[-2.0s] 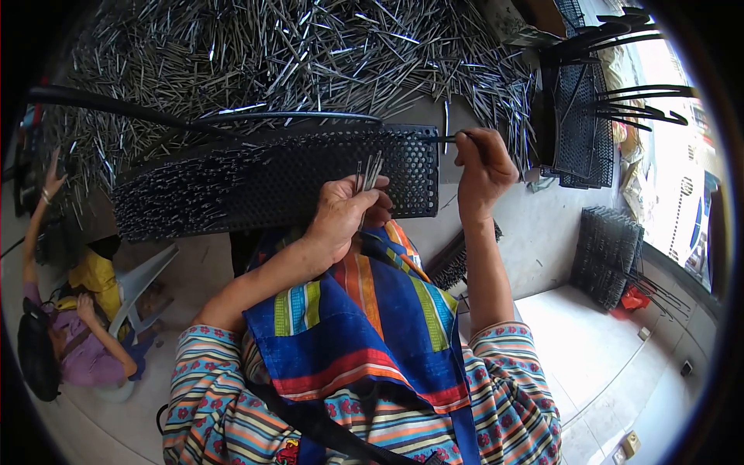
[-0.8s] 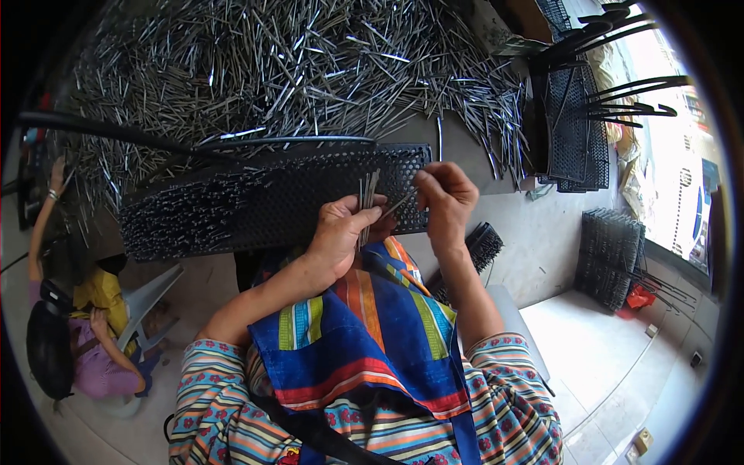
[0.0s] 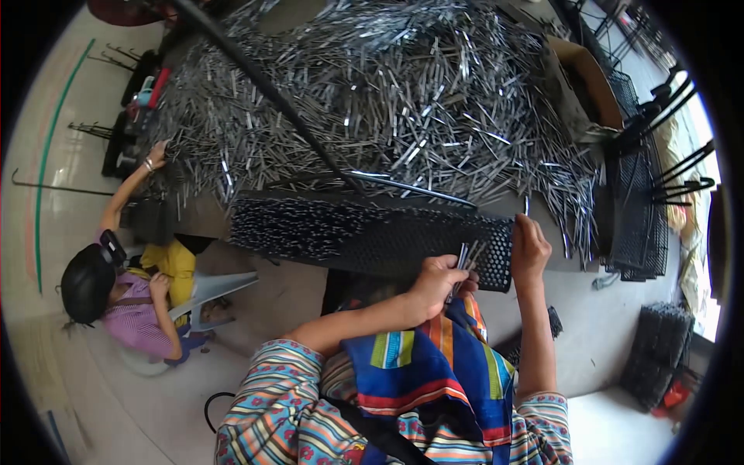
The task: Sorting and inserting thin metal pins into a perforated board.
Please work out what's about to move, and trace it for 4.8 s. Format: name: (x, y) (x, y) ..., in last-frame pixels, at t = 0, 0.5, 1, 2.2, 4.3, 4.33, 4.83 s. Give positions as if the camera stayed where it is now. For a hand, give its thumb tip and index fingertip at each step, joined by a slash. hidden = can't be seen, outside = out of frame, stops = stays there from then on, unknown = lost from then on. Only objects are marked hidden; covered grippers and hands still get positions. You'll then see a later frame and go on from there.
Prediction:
small bunch of thin metal pins: (464, 265) (445, 259) (406, 272) (399, 254) hidden hidden hidden
left hand: (467, 273)/(473, 269) (445, 268)/(454, 262) (414, 274)/(423, 271) (401, 255)/(411, 253) (415, 277)/(425, 270) (410, 284)/(423, 278) (282, 120)/(296, 98)
right hand: (520, 226)/(521, 216) (493, 241)/(496, 231) (446, 244)/(446, 245) (419, 224)/(420, 218) (440, 231)/(440, 219) (442, 235)/(442, 222) (434, 246)/(435, 237)

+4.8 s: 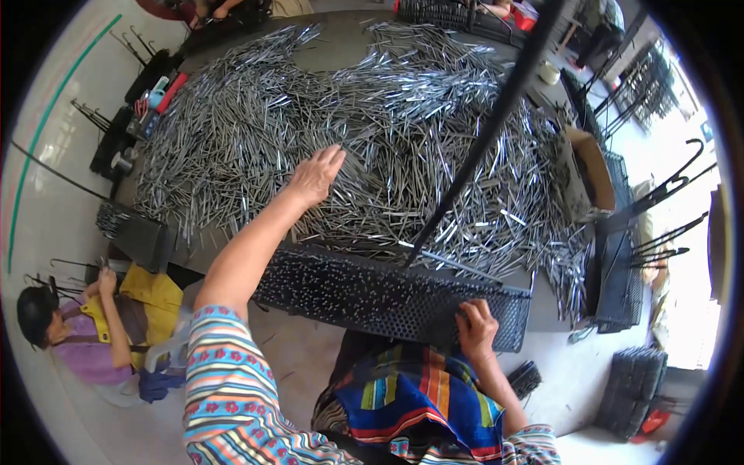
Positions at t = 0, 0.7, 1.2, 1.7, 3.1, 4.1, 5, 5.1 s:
large bunch of thin metal pins: (346, 177) (345, 179) (332, 172) (365, 134) (445, 140) (351, 168) (435, 367) (436, 366)
left hand: (320, 171)/(339, 151) (337, 178)/(344, 176) (317, 164)/(318, 164) (385, 137)/(383, 133) (473, 160)/(466, 157) (373, 175)/(372, 170) (442, 395)/(451, 382) (444, 391)/(451, 380)
right hand: (461, 316)/(463, 308) (463, 318)/(465, 310) (460, 317)/(461, 309) (494, 257)/(496, 250) (448, 160)/(431, 156) (479, 228)/(481, 217) (468, 343)/(459, 339) (465, 339)/(463, 338)

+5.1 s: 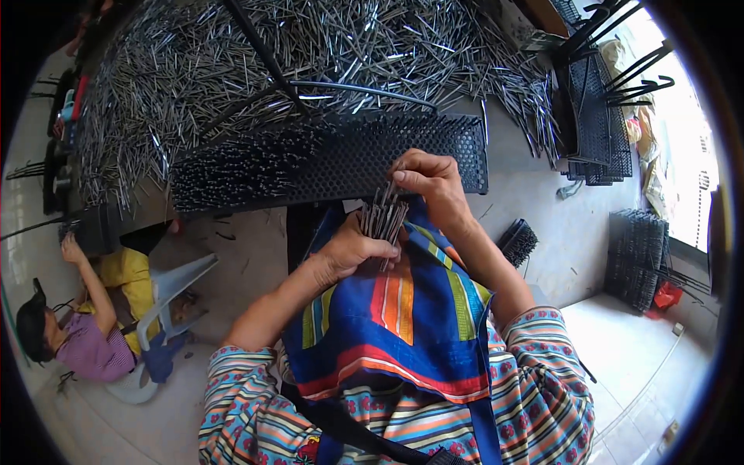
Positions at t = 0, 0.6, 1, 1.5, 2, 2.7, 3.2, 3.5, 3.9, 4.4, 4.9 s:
large bunch of thin metal pins: (382, 222) (381, 220) (363, 209) (355, 206) (357, 201) (357, 193) (355, 195) (355, 202) (350, 200) (346, 200) (344, 195)
left hand: (397, 250)/(403, 235) (385, 246)/(386, 236) (382, 232)/(385, 216) (376, 219)/(374, 206) (378, 215)/(377, 209) (378, 208)/(378, 196) (375, 212)/(376, 196) (372, 220)/(376, 200) (370, 214)/(371, 201) (368, 218)/(368, 207) (362, 211)/(362, 200)
right hand: (397, 175)/(395, 174) (402, 187)/(408, 189) (410, 189)/(407, 183) (409, 179)/(410, 183) (426, 121)/(421, 115) (405, 122)/(403, 112) (399, 142)/(400, 130) (377, 187)/(379, 184) (374, 180)/(377, 177) (387, 167)/(387, 168) (379, 121)/(377, 115)

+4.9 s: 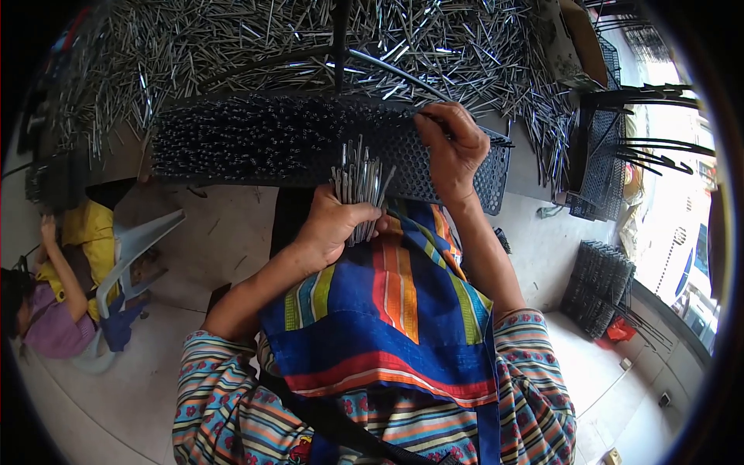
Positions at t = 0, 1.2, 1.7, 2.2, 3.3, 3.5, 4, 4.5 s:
left hand: (378, 211)/(379, 198) (389, 219)/(394, 195) (389, 213)/(394, 193) (386, 209)/(388, 195) (387, 209)/(389, 198) (388, 208)/(392, 193) (390, 206)/(391, 197) (389, 204)/(389, 202)
right hand: (422, 119)/(423, 113) (393, 181)/(395, 182) (390, 177)/(392, 177) (391, 185)/(393, 189) (417, 128)/(417, 118) (411, 152)/(411, 143) (458, 133)/(463, 129) (434, 128)/(436, 119)

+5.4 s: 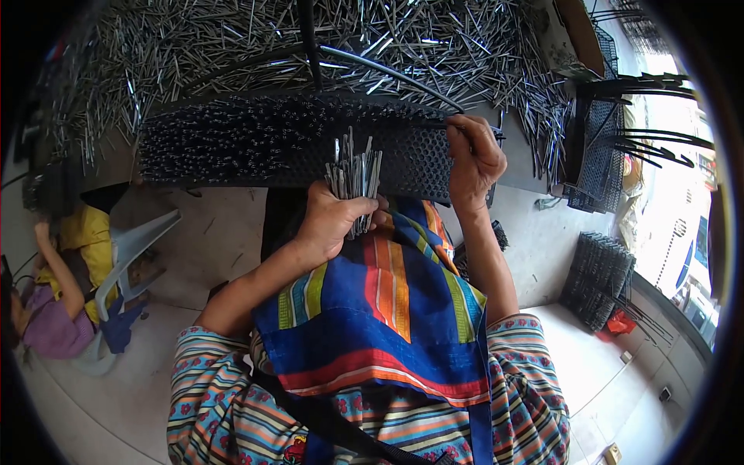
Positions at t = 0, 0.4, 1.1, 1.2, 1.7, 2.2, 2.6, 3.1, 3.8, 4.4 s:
large bunch of thin metal pins: (355, 181) (357, 183) (355, 186) (355, 189) (329, 185) (329, 184) (333, 185) stops
left hand: (375, 201)/(378, 194) (375, 202)/(378, 198) (374, 208)/(377, 197) (377, 211)/(382, 199) (354, 203)/(357, 188) (351, 204)/(356, 189) (353, 204)/(358, 195) (357, 204)/(361, 189) stops
right hand: (457, 126)/(453, 118) (441, 130)/(440, 120) (415, 153)/(420, 138) (388, 175)/(389, 165) (405, 124)/(406, 116) (394, 122)/(391, 111) (372, 122)/(368, 109) (377, 151)/(378, 130) (405, 124)/(406, 115) (392, 139)/(392, 127)

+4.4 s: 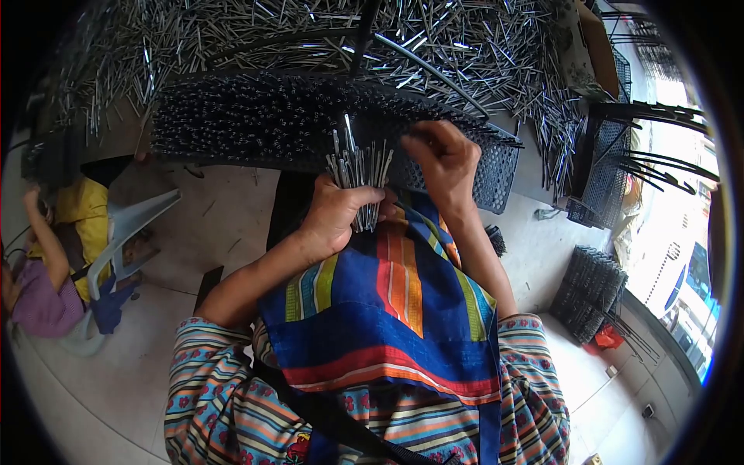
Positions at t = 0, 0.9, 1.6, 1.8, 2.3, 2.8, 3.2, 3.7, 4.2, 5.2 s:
large bunch of thin metal pins: (360, 174) (361, 191) (362, 181) (363, 179) (361, 179) (370, 197) stops
left hand: (381, 192)/(385, 182) (378, 214)/(386, 201) (382, 197)/(386, 196) (384, 197)/(386, 193) (389, 193)/(390, 180) (384, 214)/(391, 210) (385, 210)/(390, 205) stops
right hand: (419, 136)/(420, 124) (451, 127)/(452, 123) (437, 131)/(440, 121) (436, 125)/(437, 113) (413, 162)/(413, 162) (461, 134)/(463, 129) (459, 133)/(461, 129) (450, 134)/(451, 126) (459, 135)/(458, 125) (449, 139)/(451, 126)

